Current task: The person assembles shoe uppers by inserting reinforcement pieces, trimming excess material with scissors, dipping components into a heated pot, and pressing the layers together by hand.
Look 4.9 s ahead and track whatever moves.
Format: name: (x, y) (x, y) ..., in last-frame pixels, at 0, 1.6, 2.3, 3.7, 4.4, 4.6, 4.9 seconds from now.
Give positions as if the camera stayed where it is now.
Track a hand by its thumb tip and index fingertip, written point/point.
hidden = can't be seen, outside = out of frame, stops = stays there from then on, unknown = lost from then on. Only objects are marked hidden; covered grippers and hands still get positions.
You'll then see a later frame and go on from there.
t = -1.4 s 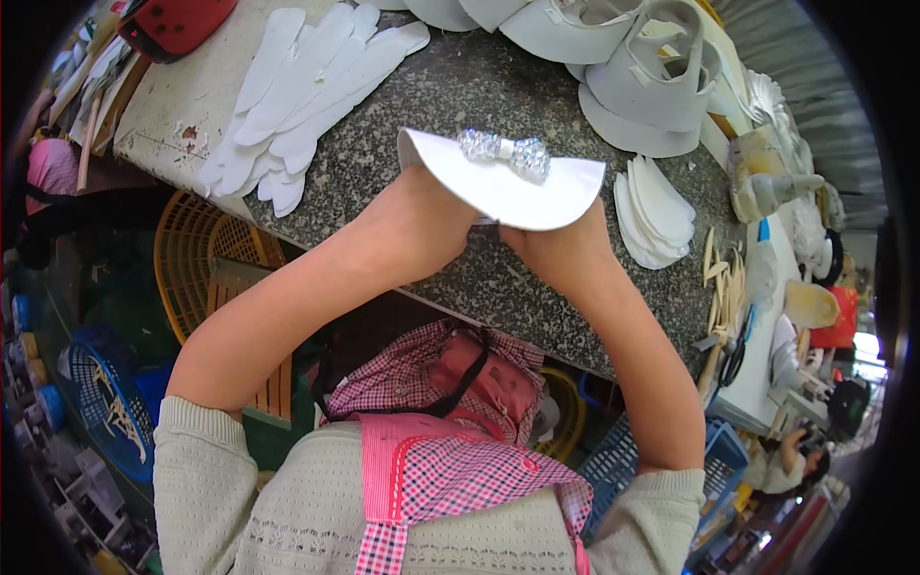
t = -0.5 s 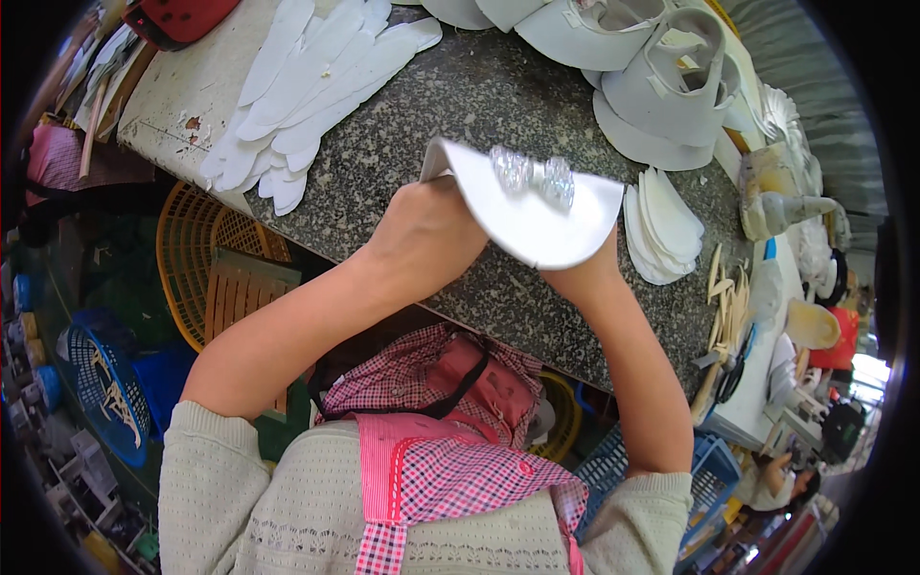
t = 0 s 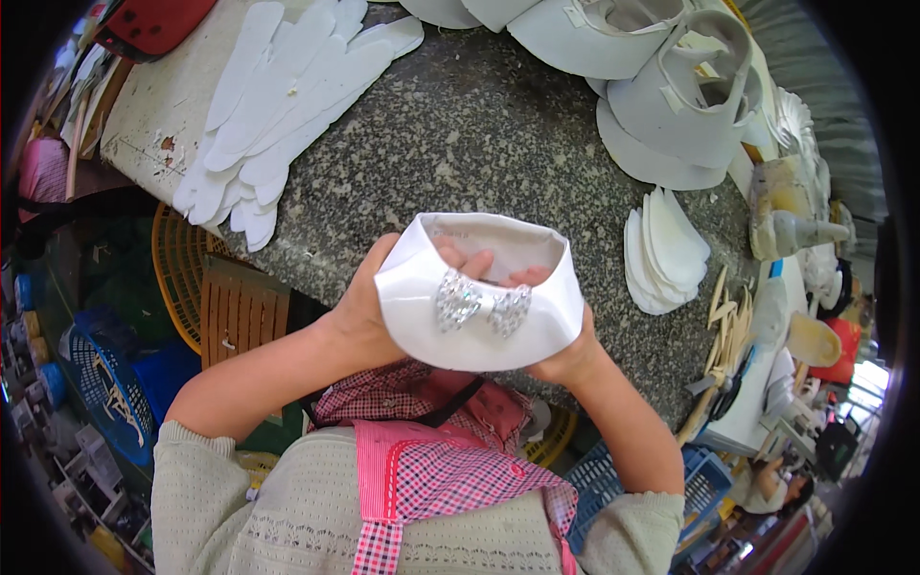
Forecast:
white shoe upper with rhinestone bow: (479, 292) (408, 197) (504, 237) (492, 220) (483, 218) (476, 214) (474, 231)
left hand: (457, 307)/(491, 255) (316, 285)/(329, 274) (424, 283)/(453, 257) (428, 262)/(443, 241) (406, 254)/(426, 244) (391, 270)/(422, 254) (370, 274)/(418, 250)
right hand: (499, 334)/(498, 296) (491, 257)/(473, 228) (523, 322)/(517, 293) (473, 309)/(462, 275) (467, 316)/(460, 287) (467, 304)/(459, 265) (517, 340)/(508, 303)

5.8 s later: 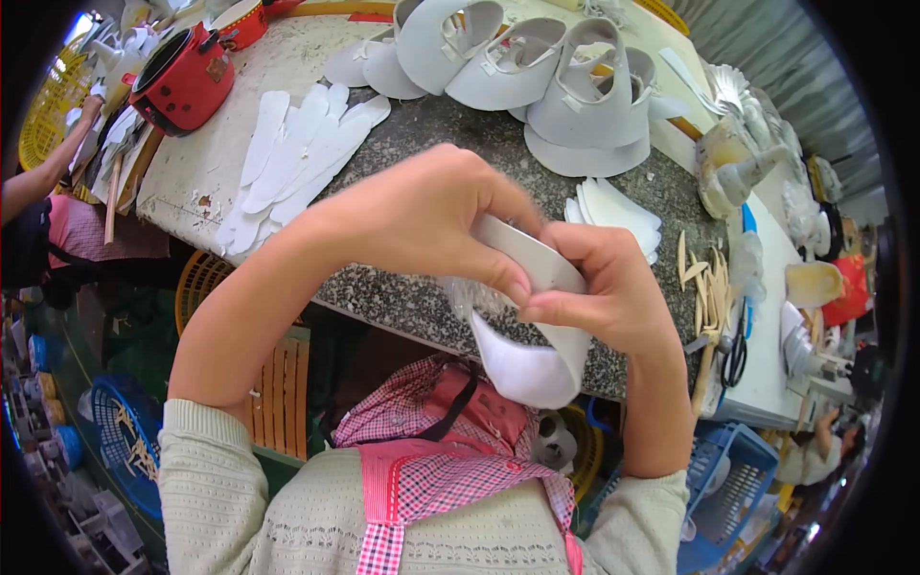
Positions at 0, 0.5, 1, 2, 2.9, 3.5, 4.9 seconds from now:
white shoe upper with rhinestone bow: (529, 309) (488, 193) (482, 223) (486, 229) (488, 220) (527, 335) hidden
left hand: (524, 264)/(513, 210) (451, 277)/(471, 253) (474, 282)/(477, 268) (481, 253)/(481, 247) (433, 288)/(448, 240) (523, 320)/(486, 300) (536, 173)/(534, 162)
right hand: (521, 319)/(531, 292) (523, 276)/(522, 260) (516, 299)/(504, 278) (516, 305)/(509, 278) (520, 266)/(515, 259) (555, 325)/(572, 321) (557, 363)/(560, 333)

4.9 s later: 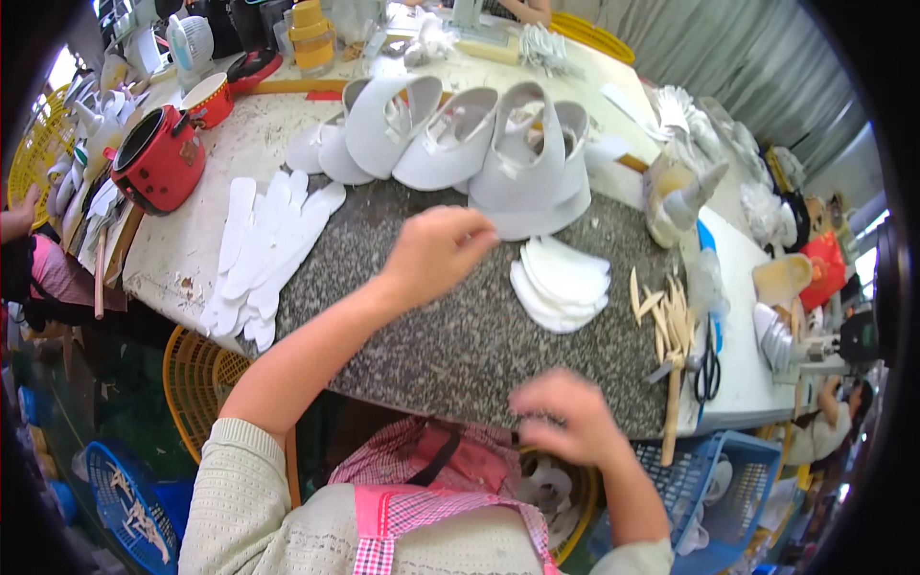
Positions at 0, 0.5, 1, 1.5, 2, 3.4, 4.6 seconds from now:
second white shoe upper with rhinestone bow: (391, 122) (409, 126) (403, 120) (280, 89) (430, 137) (414, 319) (432, 319)
inside-out white shoe upper: (344, 151) (344, 151) (323, 143) (301, 134) (412, 186) (419, 193) (419, 193)
inside-out white shoe upper: (305, 149) (305, 149) (305, 149) (292, 151) (386, 191) (366, 173) (366, 173)
inside-out white shoe upper: (448, 139) (471, 130) (484, 134) (526, 163) (518, 165) stops
left hand: (493, 246)/(491, 235) (422, 83)/(425, 61) (363, 76)/(372, 61) (260, 81)/(265, 71) (405, 102)/(438, 74) (386, 321)/(398, 289) (391, 346)/(432, 322)
right hand: (529, 417)/(529, 390) (437, 162)/(442, 127) (464, 171)/(468, 120) (508, 206)/(499, 166) (488, 107)/(488, 95) (451, 330)/(442, 298) (514, 360)/(504, 336)

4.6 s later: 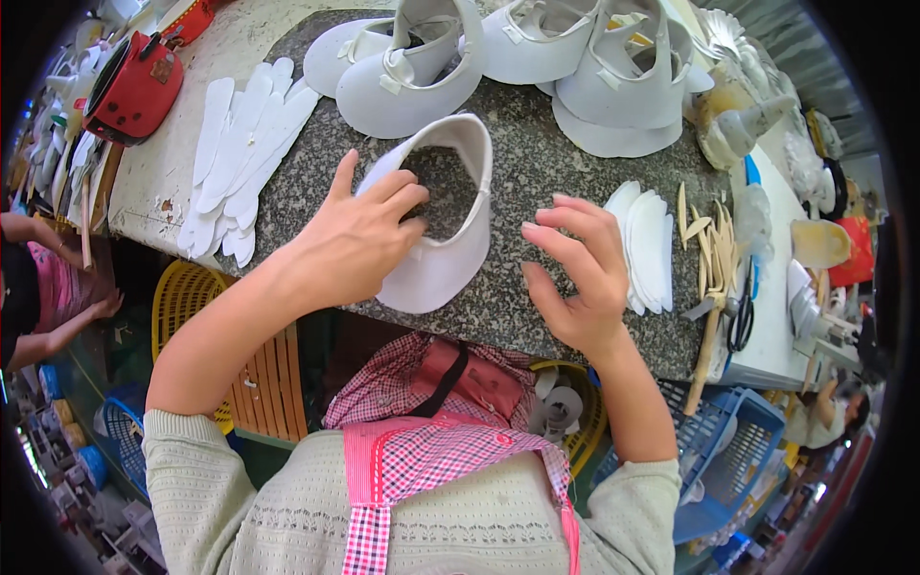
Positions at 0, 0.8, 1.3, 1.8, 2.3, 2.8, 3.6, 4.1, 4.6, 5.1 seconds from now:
second white shoe upper with rhinestone bow: (428, 216) (416, 211) (451, 193) (445, 201) stops
white crescent reinforcement piece: (650, 247) (650, 247) (650, 247) (643, 226) (641, 231) (749, 243) (755, 328) (736, 293) (564, 360) (419, 275)
white crescent reinforcement piece: hidden hidden hidden hidden hidden (642, 224) (685, 282) (641, 188) (601, 219) (601, 219)
left hand: (375, 251)/(425, 219) (426, 290)/(442, 243) (498, 246)/(521, 220) (587, 176)/(612, 146) (581, 188)/(604, 157) (579, 202)/(602, 180) (618, 213)/(626, 195) (656, 222)/(646, 150) (513, 381)/(534, 318) (394, 251)/(392, 236)
right hand: (528, 268)/(517, 238) (489, 248)/(476, 220) (616, 227)/(654, 175) (603, 185)/(611, 175) (608, 182)/(613, 176) (763, 196)/(755, 196) (804, 335)/(798, 326) (775, 321)/(775, 305) (586, 354)/(621, 312) (494, 300)/(515, 294)

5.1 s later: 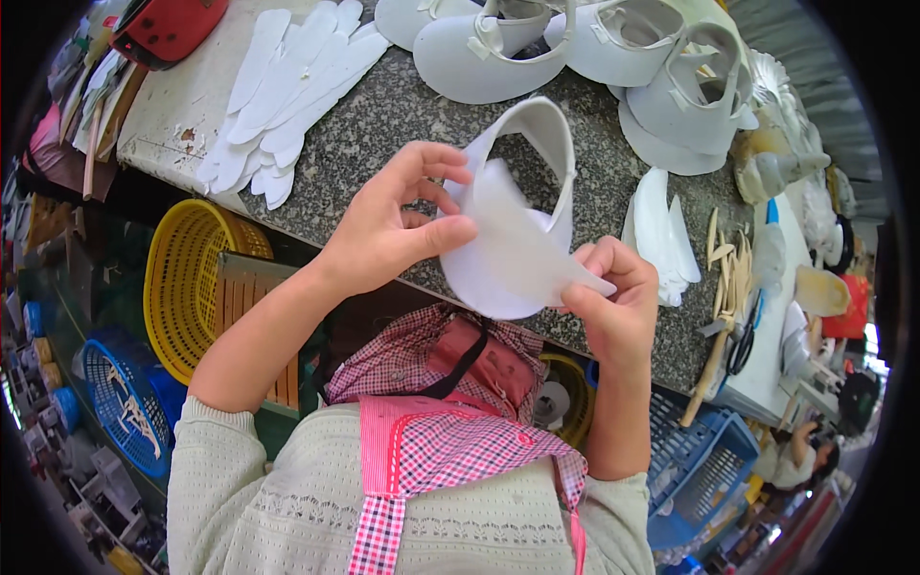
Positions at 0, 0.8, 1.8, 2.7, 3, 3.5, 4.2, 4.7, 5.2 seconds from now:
second white shoe upper with rhinestone bow: (513, 194) (518, 198) (520, 199) (525, 191) (470, 234) (508, 283) (541, 146) (600, 193) (592, 182)
left hand: (470, 218)/(467, 202) (483, 259)/(472, 247) (470, 264)/(509, 204) (500, 253)/(518, 221) (451, 285)/(464, 267) (444, 211)/(476, 176) (507, 99)/(519, 23) (559, 255)/(607, 163) (566, 153)/(569, 118)
right hand: (562, 287)/(579, 284) (549, 270)/(567, 265) (558, 249)/(589, 238) (560, 251)/(580, 173) (509, 271)/(526, 198) (564, 251)/(568, 210) (586, 256)/(636, 223) (621, 203)/(617, 154) (581, 176)/(582, 168)

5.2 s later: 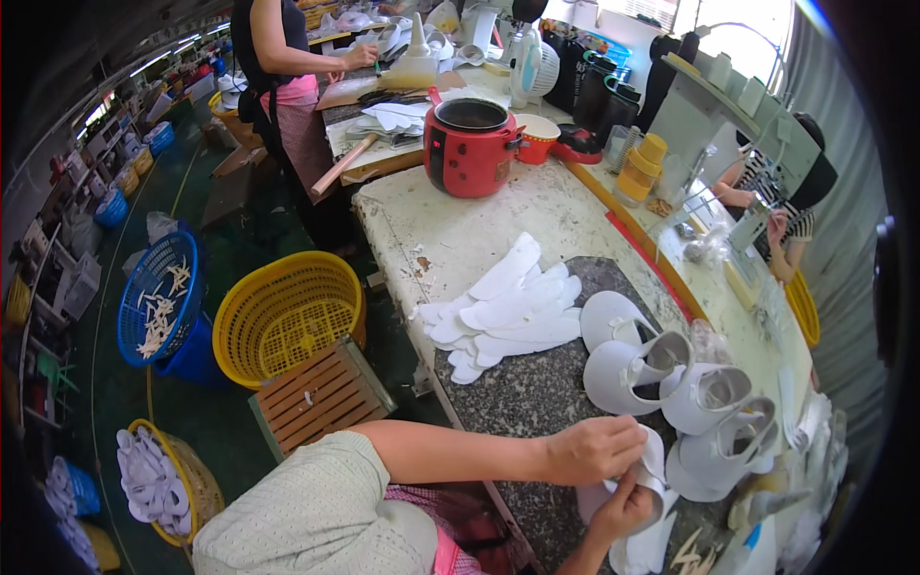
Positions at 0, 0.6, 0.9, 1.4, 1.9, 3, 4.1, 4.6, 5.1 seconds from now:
second white shoe upper with rhinestone bow: (628, 482) (656, 477) (671, 465) (598, 473) (597, 484) (576, 480) (604, 480) stops
long white reinforcement strip: (506, 269) (506, 269) (506, 269) hidden hidden hidden (510, 210) (471, 61) (467, 124)
left hand: (626, 462)/(640, 446) (664, 421)/(662, 433) (661, 415)/(658, 427) (505, 473)/(526, 477) (542, 482)/(555, 469) (522, 466)/(534, 461) (486, 188)/(489, 193) (442, 58)/(445, 54) (464, 111)/(465, 110)
right hand: (624, 475)/(627, 470) (689, 489)/(687, 468) (708, 506)/(705, 483) (543, 531)/(547, 512) (534, 514)/(550, 500) (534, 515)/(541, 504) (454, 363)/(486, 317) stops

